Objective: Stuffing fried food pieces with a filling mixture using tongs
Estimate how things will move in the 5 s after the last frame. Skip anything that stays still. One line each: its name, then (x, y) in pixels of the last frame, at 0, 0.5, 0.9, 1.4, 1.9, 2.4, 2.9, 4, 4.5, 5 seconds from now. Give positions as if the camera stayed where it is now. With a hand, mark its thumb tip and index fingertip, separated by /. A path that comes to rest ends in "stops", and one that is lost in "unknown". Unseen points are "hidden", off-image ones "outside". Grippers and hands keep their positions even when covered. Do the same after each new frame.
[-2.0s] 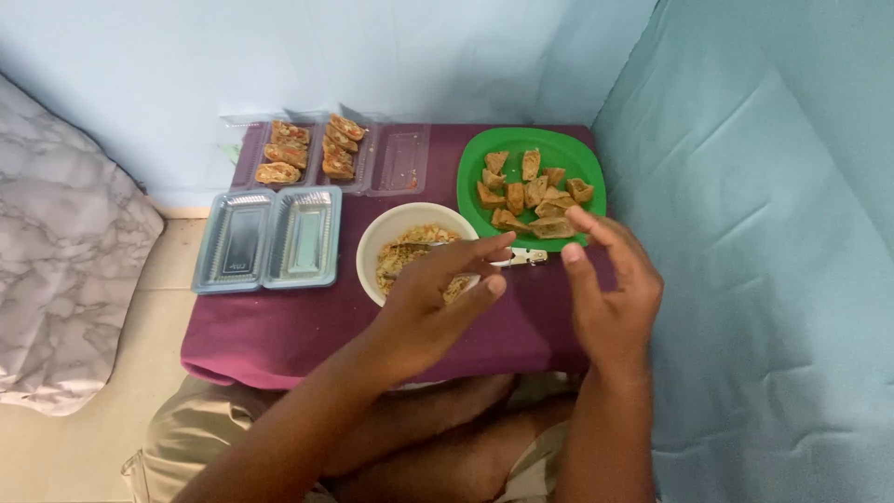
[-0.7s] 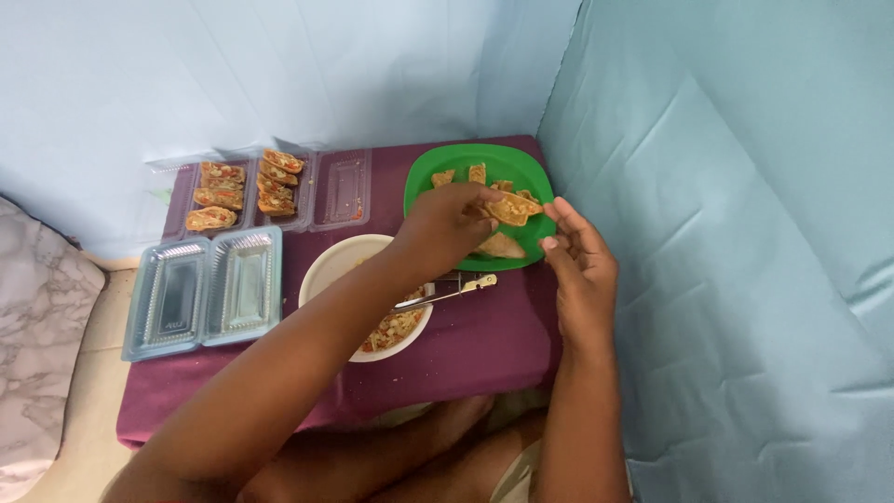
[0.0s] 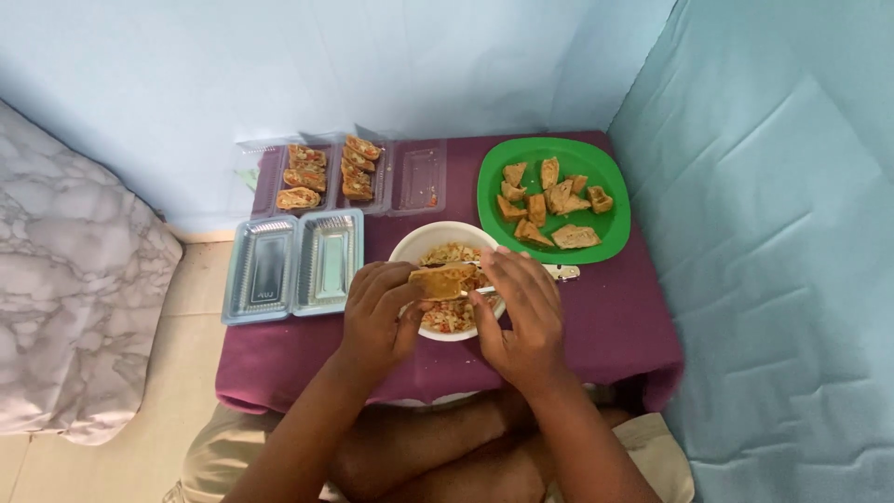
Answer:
left hand: (425, 302)/(427, 286) (421, 293)/(419, 287) (432, 305)/(427, 291) (436, 302)/(433, 286) (445, 311)/(419, 270) (456, 309)/(426, 263) (460, 309)/(423, 254) (452, 305)/(424, 260) (449, 302)/(428, 264) (436, 299)/(427, 260)
right hand: (475, 290)/(485, 256) (473, 281)/(485, 254) (467, 286)/(470, 267) (471, 291)/(473, 278) (470, 293)/(475, 285) (466, 300)/(472, 287) (466, 300)/(477, 290) (462, 295)/(469, 284) (464, 293)/(467, 281) (455, 314)/(471, 264)

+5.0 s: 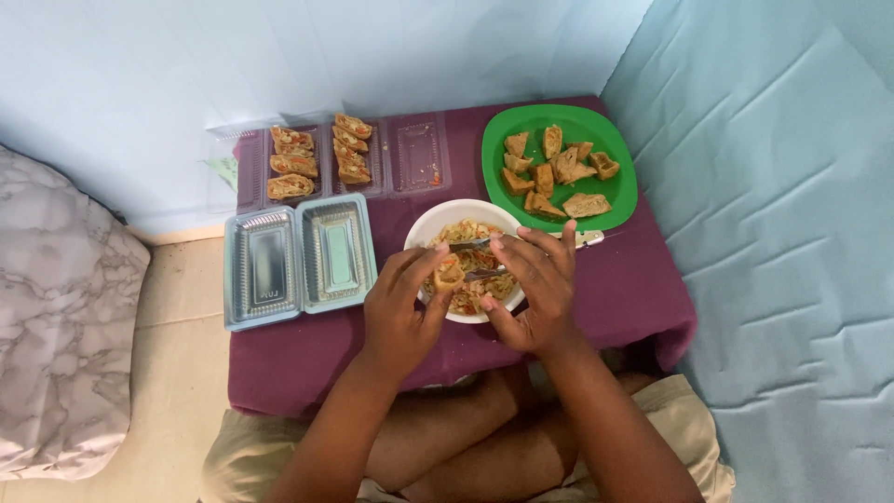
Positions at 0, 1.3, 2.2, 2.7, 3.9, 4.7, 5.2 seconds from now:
fried tofu pocket: (447, 271) (459, 256) (461, 255) (469, 262) (465, 256) (462, 261) (461, 267)
left hand: (452, 284)/(442, 245) (447, 276)/(443, 262) (451, 274)/(441, 264) (452, 273)/(443, 265) (448, 274)/(445, 268) (444, 280)/(447, 278) (482, 298)/(443, 242)
right hand: (477, 297)/(488, 245) (453, 344)/(509, 253) (467, 336)/(483, 245) (460, 329)/(491, 239) (464, 299)/(467, 283) (468, 290)/(470, 243) (482, 280)/(482, 271)

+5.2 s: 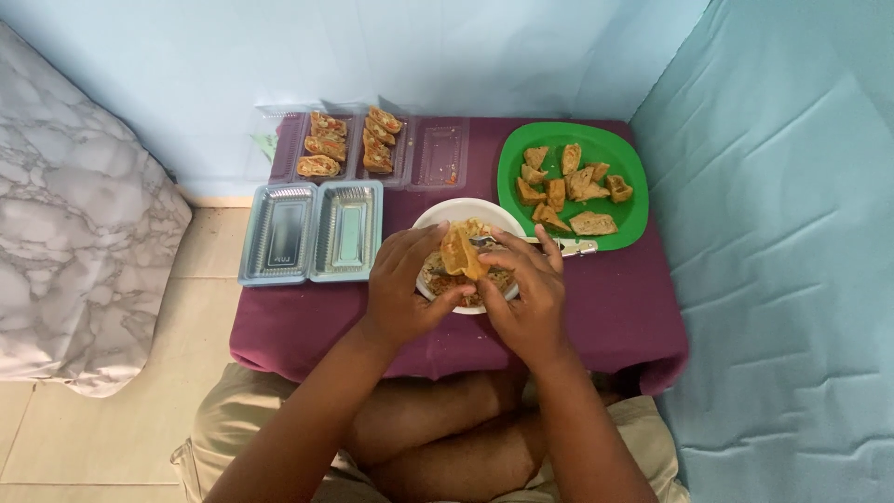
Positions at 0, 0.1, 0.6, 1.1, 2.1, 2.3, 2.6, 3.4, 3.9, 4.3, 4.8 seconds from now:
left hand: (475, 286)/(446, 226) (471, 279)/(446, 229) (444, 260)/(425, 226) (445, 268)/(427, 229) (442, 257)/(439, 242) (448, 257)/(448, 242) (443, 257)/(446, 247) (435, 251)/(438, 235) (435, 250)/(440, 235) (431, 249)/(440, 242) (437, 251)/(444, 243)
right hand: (478, 269)/(478, 259) (480, 271)/(480, 262) (468, 267)/(474, 255) (462, 268)/(468, 265) (475, 266)/(490, 242) (486, 260)/(477, 235) (484, 257)/(487, 241) (480, 257)/(487, 233) (480, 262)/(485, 243) stops

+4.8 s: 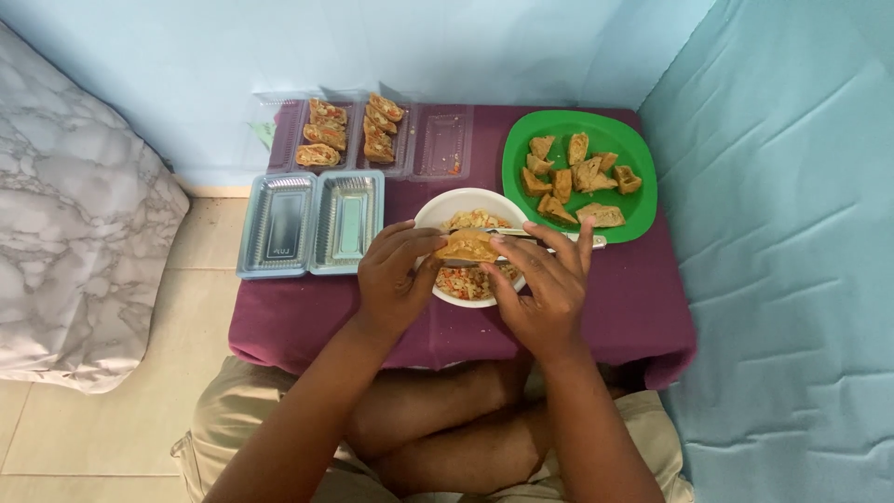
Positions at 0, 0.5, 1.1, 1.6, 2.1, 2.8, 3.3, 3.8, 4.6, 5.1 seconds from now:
fried tofu pocket: (468, 246) (469, 242) (467, 241) (446, 225) (445, 228) (446, 226) (445, 230) stops
metal tongs: (514, 243) (514, 243) (514, 243) (514, 246) (523, 264) (573, 274) (537, 272) (542, 274) (525, 275) (532, 277)
left hand: (439, 249)/(447, 241) (440, 249)/(450, 236) (439, 244)/(447, 234) (425, 238)/(422, 225) (420, 240)/(421, 225) (420, 238)/(421, 221) (421, 240)/(428, 224) stops
right hand: (483, 260)/(492, 240) (452, 276)/(470, 250) (447, 282)/(468, 251) (526, 270)/(560, 221) (506, 286)/(525, 250) (569, 297)/(599, 274) (528, 284)/(549, 273) (528, 290)/(551, 277) (516, 291)/(537, 277) (522, 292)/(543, 280)

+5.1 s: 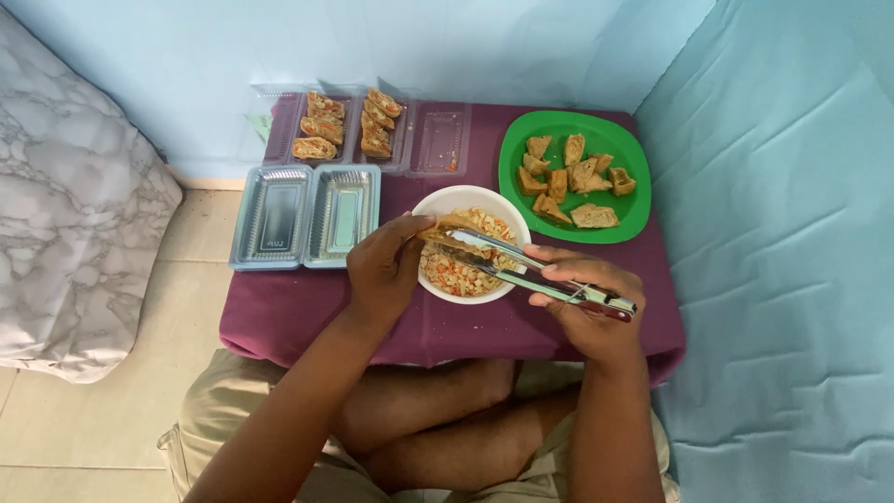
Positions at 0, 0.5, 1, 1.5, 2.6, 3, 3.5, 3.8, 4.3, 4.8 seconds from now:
metal tongs: (531, 272) (539, 274) (543, 272) (541, 274) (521, 282) (561, 281) (545, 276) (548, 275) (537, 260) (563, 262)
right hand: (521, 287)/(542, 276) (528, 287)/(546, 275) (532, 285)/(551, 272) (531, 284)/(549, 274) (516, 293)/(518, 285) (547, 285)/(559, 276) (527, 287)/(549, 276) (530, 286)/(549, 267) (495, 270)/(521, 237) (526, 280)/(559, 247)

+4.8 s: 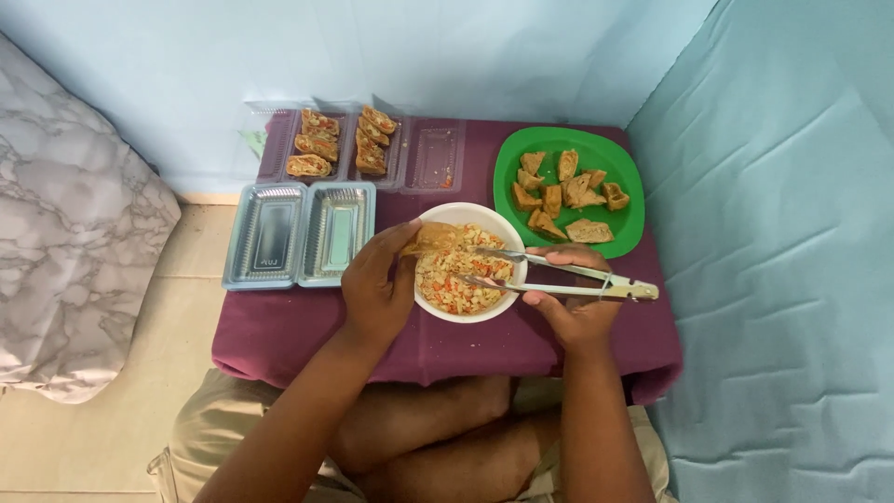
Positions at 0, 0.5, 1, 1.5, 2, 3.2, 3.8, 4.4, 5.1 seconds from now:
metal tongs: (557, 277) (529, 288) (524, 284) (516, 294) (511, 301) (512, 310) (517, 309) (507, 309) (557, 296)
right hand: (521, 295)/(553, 262) (487, 304)/(521, 275) (488, 298)/(517, 272) (476, 297)/(505, 280) (473, 303)/(496, 286) (485, 313)/(492, 293) (481, 327)/(503, 292) (475, 317)/(492, 291) (517, 308)/(546, 280)

